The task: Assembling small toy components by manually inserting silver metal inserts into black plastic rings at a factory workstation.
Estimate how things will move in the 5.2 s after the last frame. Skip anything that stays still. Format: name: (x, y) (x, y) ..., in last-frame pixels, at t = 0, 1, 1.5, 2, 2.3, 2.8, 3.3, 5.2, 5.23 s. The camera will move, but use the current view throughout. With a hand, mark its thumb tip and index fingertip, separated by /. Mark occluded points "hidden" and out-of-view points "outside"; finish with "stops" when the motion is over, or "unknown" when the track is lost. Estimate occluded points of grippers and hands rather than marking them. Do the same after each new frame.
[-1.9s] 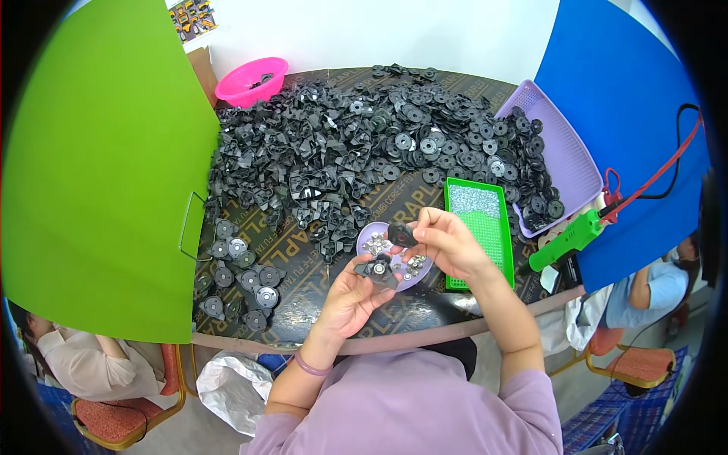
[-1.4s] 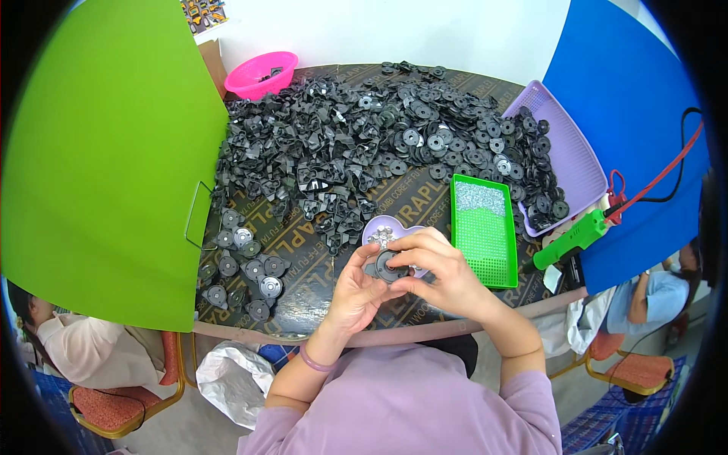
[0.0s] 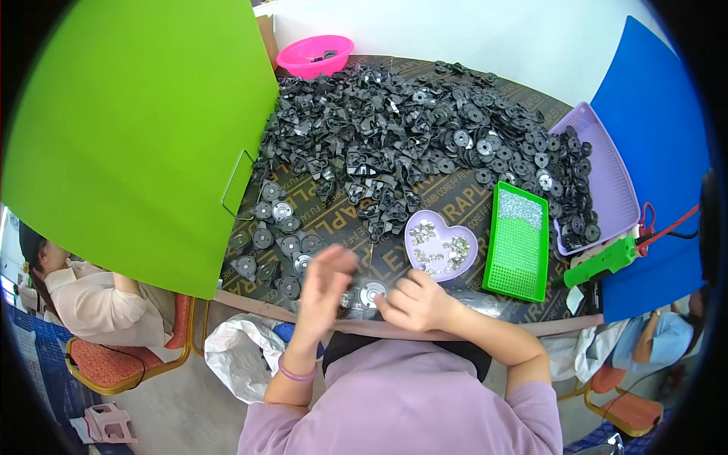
black plastic bracket: hidden hidden hidden hidden (417, 247) (377, 251) (394, 250) (420, 264) (420, 264)
left hand: (346, 274)/(342, 250) (418, 329)/(455, 231) (393, 253)/(392, 216) (386, 259)/(388, 244) (418, 268)/(408, 231) (365, 248)/(372, 233) (379, 248)/(388, 234) (406, 255)/(423, 250) (407, 255)/(424, 250)
right hand: (390, 306)/(383, 299) (455, 283)/(497, 212) (534, 192)/(540, 168) (417, 187)/(412, 162) (414, 263)/(424, 240) (447, 247)/(446, 243) (450, 248)/(445, 240) (432, 267)/(434, 257) (432, 268)/(434, 258)

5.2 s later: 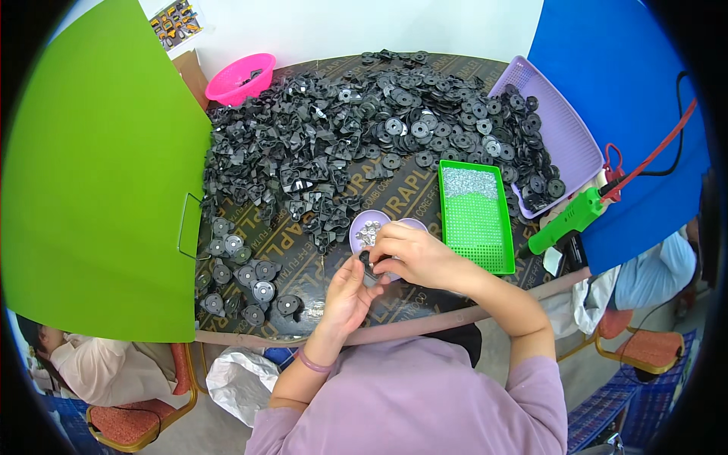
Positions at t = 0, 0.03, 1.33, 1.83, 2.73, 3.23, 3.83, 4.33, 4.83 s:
black plastic bracket: (371, 266) (371, 266) (366, 262) (382, 261) (381, 258) (387, 256) (382, 264) stops
black plastic ring disc: (391, 162) (391, 162) (408, 174) (420, 223) (393, 258) (437, 239) hidden hidden (409, 252)
silver metal insert: hidden hidden (365, 261) (382, 260) (389, 257) (393, 256) hidden hidden (381, 257)
left hand: (353, 260)/(372, 250) (354, 260)/(373, 250) (342, 257)/(362, 247) (361, 259)/(380, 247) (373, 264)/(378, 243) (368, 267)/(374, 243) (367, 261)/(374, 244) stops
right hand: (381, 267)/(380, 257) (381, 268)/(380, 258) (406, 184)/(402, 178) (428, 232)/(428, 226) (409, 278)/(405, 261) (426, 255)/(428, 243) (403, 273)/(394, 263) (397, 268)/(392, 262) (389, 259)/(384, 249)

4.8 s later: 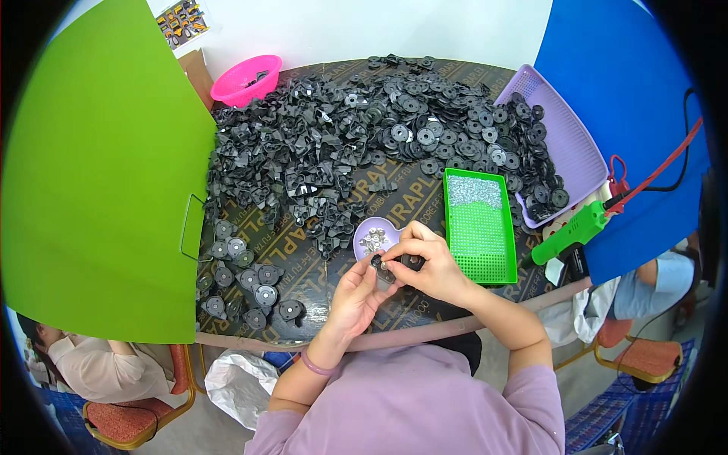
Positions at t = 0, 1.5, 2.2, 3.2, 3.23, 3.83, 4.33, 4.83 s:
black plastic ring disc: (413, 262) hidden (392, 268) (363, 292) (357, 292) hidden hidden (258, 230)
left hand: (371, 267)/(383, 252) (373, 270)/(377, 251) (377, 276)/(383, 254) (356, 284)/(354, 262) (349, 281)/(345, 260) (257, 232)/(261, 218) (290, 213)/(274, 206) (320, 224)/(329, 216)
right hand: (392, 267)/(388, 256) (396, 280)/(408, 212) (396, 289)/(387, 250) (381, 316)/(361, 264) (381, 318)/(359, 262) (405, 267)/(390, 251) (404, 261)/(400, 255) (401, 260)/(395, 251)

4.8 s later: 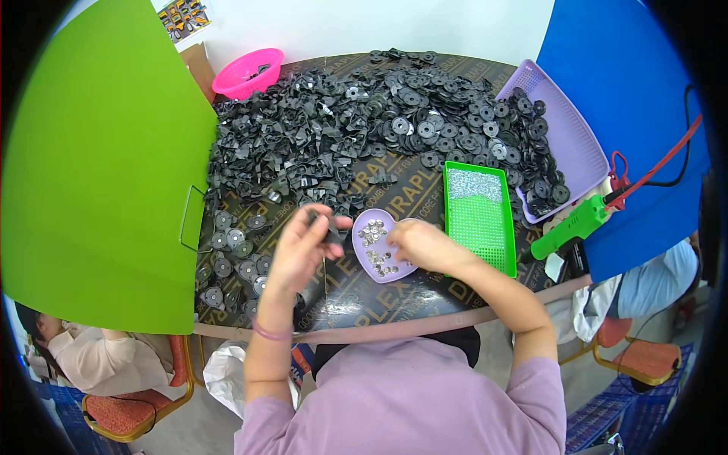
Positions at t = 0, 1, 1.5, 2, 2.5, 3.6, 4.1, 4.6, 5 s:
black plastic bracket: (326, 227) (344, 242) (368, 244) (365, 244) (367, 242) (368, 242) (368, 246) (379, 258) hidden
black plastic ring disc: hidden hidden hidden hidden hidden hidden (415, 177) (389, 260) (384, 258)
left hand: (317, 216)/(327, 207) (324, 239)/(340, 224) (358, 245)/(367, 228) (358, 247)/(366, 230) (362, 246)/(366, 230) (351, 247)/(360, 230) (346, 245)/(363, 230) (366, 253)/(386, 242) (366, 254)/(384, 243)
right hand: (399, 253)/(394, 243) (378, 257)/(378, 253) (376, 248)/(377, 240) (374, 251)/(376, 241) (381, 249)/(382, 243) (425, 166)/(420, 155) (416, 175)/(409, 163) (380, 246)/(373, 234) (376, 249)/(371, 230)

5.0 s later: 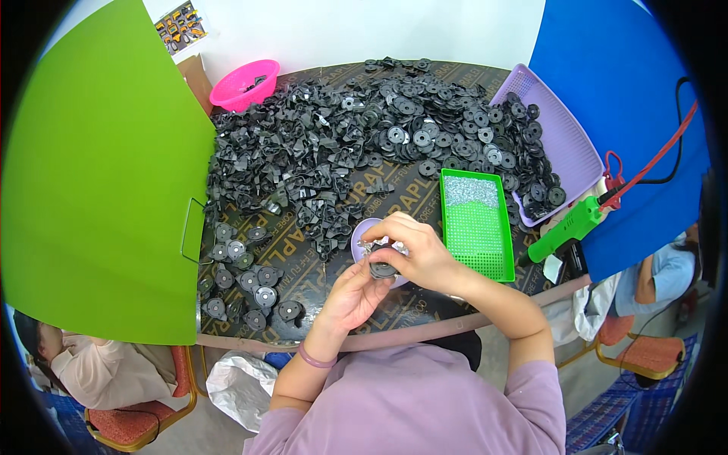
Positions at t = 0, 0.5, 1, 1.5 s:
black plastic ring disc: (383, 266) (383, 268) (381, 281) (281, 246)
left hand: (365, 263)/(383, 251) (364, 261)/(384, 254) (368, 276)/(378, 262) (279, 241)/(278, 223)
right hand: (376, 257)/(370, 239) (391, 284)/(390, 270) (386, 296)/(377, 256) (425, 243)/(422, 214)

